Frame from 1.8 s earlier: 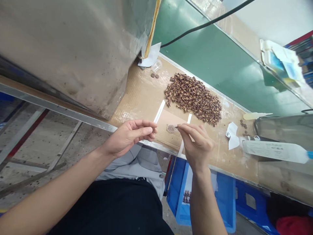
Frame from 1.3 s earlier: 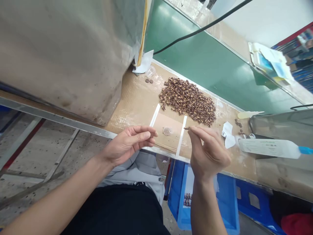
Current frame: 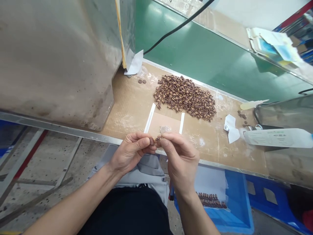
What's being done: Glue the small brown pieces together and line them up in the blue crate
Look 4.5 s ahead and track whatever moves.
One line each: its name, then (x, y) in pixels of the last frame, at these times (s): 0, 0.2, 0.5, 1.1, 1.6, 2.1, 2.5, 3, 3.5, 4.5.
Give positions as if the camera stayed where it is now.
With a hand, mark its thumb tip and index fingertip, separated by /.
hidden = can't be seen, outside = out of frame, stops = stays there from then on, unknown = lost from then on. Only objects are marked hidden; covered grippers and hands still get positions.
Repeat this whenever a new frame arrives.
small brown and gold figurine: (158, 139) (158, 139) (158, 139) (158, 140) (157, 139) (157, 139) (156, 140) (157, 141) (161, 140) (195, 132)
small brown round base: (152, 141) (152, 141) (152, 140) (153, 140) (153, 141) (153, 140) (153, 140) (154, 141) (157, 141) (193, 132)
left hand: (151, 140)/(151, 140) (151, 140)/(151, 140) (152, 140)/(152, 140) (153, 139)/(153, 139) (152, 138)/(152, 140) (154, 138)/(153, 138) (154, 138)/(153, 139) (156, 140)/(153, 140) (147, 134)/(152, 137) (142, 135)/(143, 136)
right hand: (161, 140)/(162, 138) (161, 140)/(161, 138) (161, 140)/(161, 139) (163, 140)/(162, 139) (163, 140)/(161, 139) (162, 141)/(160, 139) (162, 142)/(159, 141) (162, 143)/(158, 144) (165, 141)/(163, 140) (199, 133)/(195, 131)

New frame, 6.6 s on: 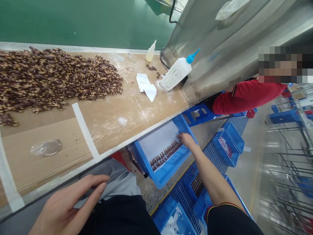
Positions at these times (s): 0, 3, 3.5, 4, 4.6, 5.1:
small brown and gold figurine: hidden hidden hidden (69, 146) outside outside

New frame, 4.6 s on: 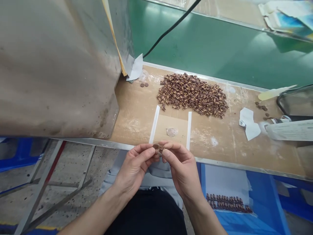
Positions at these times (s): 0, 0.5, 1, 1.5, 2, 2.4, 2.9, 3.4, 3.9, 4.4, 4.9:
small brown and gold figurine: (161, 149) (163, 159) (187, 134) (174, 133) (173, 133) (174, 131) (173, 131) (173, 132) (174, 132) (174, 133) (183, 129)
small brown round base: (156, 147) (160, 161) hidden hidden hidden hidden hidden hidden hidden hidden hidden
left hand: (157, 148)/(153, 148) (163, 159)/(158, 163) (155, 141)/(157, 138) (150, 136)/(152, 132) (149, 136)/(151, 133) (149, 136)/(151, 132) (149, 136)/(152, 132) (150, 136)/(151, 133) (150, 136)/(152, 132) (151, 136)/(152, 133) (155, 137)/(157, 135)
right hand: (164, 150)/(165, 148) (165, 159)/(166, 158) (190, 135)/(189, 133) (179, 133)/(176, 133) (178, 133)/(174, 133) (179, 131)/(175, 130) (178, 130)/(174, 131) (178, 131)/(174, 132) (178, 133)/(174, 133) (180, 132)/(176, 133) (186, 130)/(186, 128)

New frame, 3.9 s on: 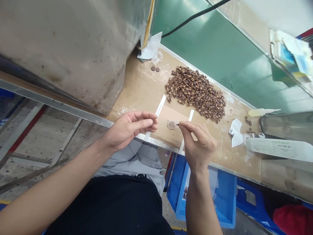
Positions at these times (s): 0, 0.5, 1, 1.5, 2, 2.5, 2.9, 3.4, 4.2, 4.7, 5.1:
small brown and gold figurine: (178, 124) (178, 124) (188, 122) (202, 128) (203, 133) (194, 134) (189, 134) (188, 135) stops
left hand: (157, 121)/(157, 119) (157, 122)/(157, 119) (161, 124)/(161, 122) (187, 134)/(188, 132) (186, 132)/(185, 134) (185, 133)/(184, 134) (182, 133)/(178, 134) (182, 134)/(177, 134) (184, 134)/(179, 135) (186, 133)/(180, 133) (186, 132)/(181, 133)
right hand: (182, 125)/(178, 125) (184, 125)/(180, 125) (192, 123)/(192, 122) (206, 126)/(201, 128) (206, 132)/(206, 132) (198, 134)/(201, 132) (193, 136)/(197, 135) (191, 137)/(194, 136) (189, 137)/(192, 137) stops

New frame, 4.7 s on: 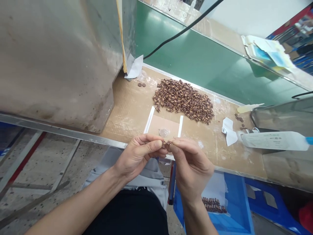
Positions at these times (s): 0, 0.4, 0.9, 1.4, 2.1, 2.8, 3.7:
small brown and gold figurine: (168, 144) (169, 143) (168, 143) (172, 141) (190, 133) (196, 145) (201, 163)
small brown round base: (163, 144) (165, 144) (165, 143) (168, 141) (188, 133) (193, 146) (197, 162)
left hand: (166, 142)/(164, 142) (167, 141)/(165, 142) (168, 141)/(164, 143) (168, 139)/(165, 134) (150, 131)/(147, 127) (175, 156)/(175, 155) (190, 164)/(195, 168)
right hand: (171, 145)/(173, 145) (172, 145)/(172, 145) (171, 147)/(171, 146) (175, 144)/(176, 142) (193, 133)/(190, 132) (199, 145)/(199, 143) (203, 164)/(211, 164)

